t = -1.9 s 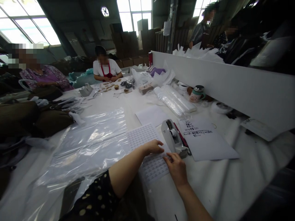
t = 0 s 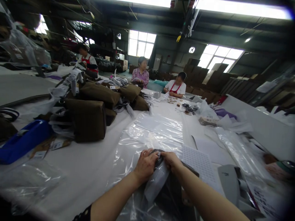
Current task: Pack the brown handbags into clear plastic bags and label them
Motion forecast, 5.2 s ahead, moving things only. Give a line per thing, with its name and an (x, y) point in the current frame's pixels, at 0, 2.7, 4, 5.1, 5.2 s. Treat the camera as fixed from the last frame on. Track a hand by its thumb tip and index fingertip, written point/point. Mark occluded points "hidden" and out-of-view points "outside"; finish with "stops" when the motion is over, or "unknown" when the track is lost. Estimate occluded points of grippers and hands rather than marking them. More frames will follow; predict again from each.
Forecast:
brown handbag: (161, 187) (177, 191) (161, 165) hidden hidden
clear plastic bag: (157, 187) (178, 178) (150, 169) hidden hidden
left hand: (154, 160)/(161, 158) (152, 122)/(151, 126) (141, 138)/(142, 142) unknown
right hand: (161, 154)/(161, 157) (277, 183)/(286, 187) (162, 198)/(153, 188) (202, 146)/(203, 144) (203, 132)/(201, 129)

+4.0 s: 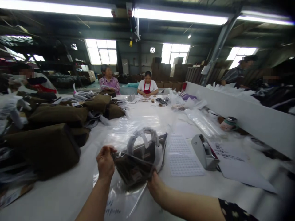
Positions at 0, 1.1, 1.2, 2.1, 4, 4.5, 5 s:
brown handbag: (139, 161) hidden hidden (145, 160) (154, 158) stops
clear plastic bag: (136, 169) hidden hidden (147, 171) hidden hidden (154, 168)
right hand: (149, 189)/(140, 184) (168, 130)/(172, 128) (165, 119)/(166, 117) (185, 165)/(185, 172) unknown

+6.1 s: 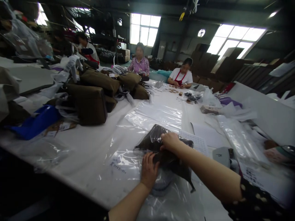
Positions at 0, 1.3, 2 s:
brown handbag: (167, 153) (165, 164) (165, 164)
clear plastic bag: (162, 167) (159, 177) (158, 177)
left hand: (157, 162)/(155, 155) (135, 190)/(135, 198) (139, 186)/(144, 178)
right hand: (161, 146)/(163, 140) (170, 197)/(172, 190) (155, 164)/(157, 161)

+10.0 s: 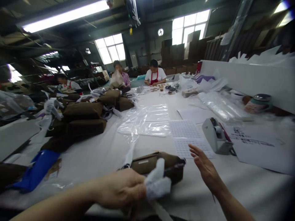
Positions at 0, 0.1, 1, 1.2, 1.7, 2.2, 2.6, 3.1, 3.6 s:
brown handbag: (154, 169) (149, 182) (155, 171) (155, 178) (150, 167) (155, 166) (154, 167) (154, 167) (153, 165)
left hand: (151, 185)/(151, 208) outside (138, 181)/(132, 167) (136, 188)/(133, 174) (154, 167)/(152, 154) (139, 146)/(142, 149) (148, 153)/(151, 150) (154, 160)/(148, 150) (147, 147)/(148, 147)
right hand: (194, 157)/(190, 147) (189, 160)/(182, 151) (172, 171)/(172, 154) (175, 177)/(174, 160) (161, 168)/(163, 158) (175, 165)/(178, 153) (173, 160)/(170, 156) (171, 161)/(170, 156) (170, 160)/(168, 154)

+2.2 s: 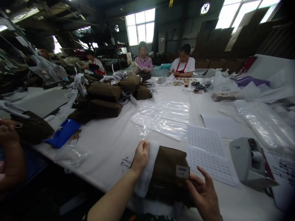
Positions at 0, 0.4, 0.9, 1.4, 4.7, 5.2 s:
clear plastic bag: (161, 119) (161, 119) (161, 119) (161, 119) (156, 113) (155, 118)
left hand: (152, 146)/(154, 150) (159, 157)/(164, 154) (164, 164)/(159, 152) (159, 149)/(160, 148) (149, 142)/(147, 141) unknown
right hand: (189, 182)/(195, 169) (186, 173)/(184, 167) (184, 174)/(183, 167) (182, 173)/(182, 164) unknown

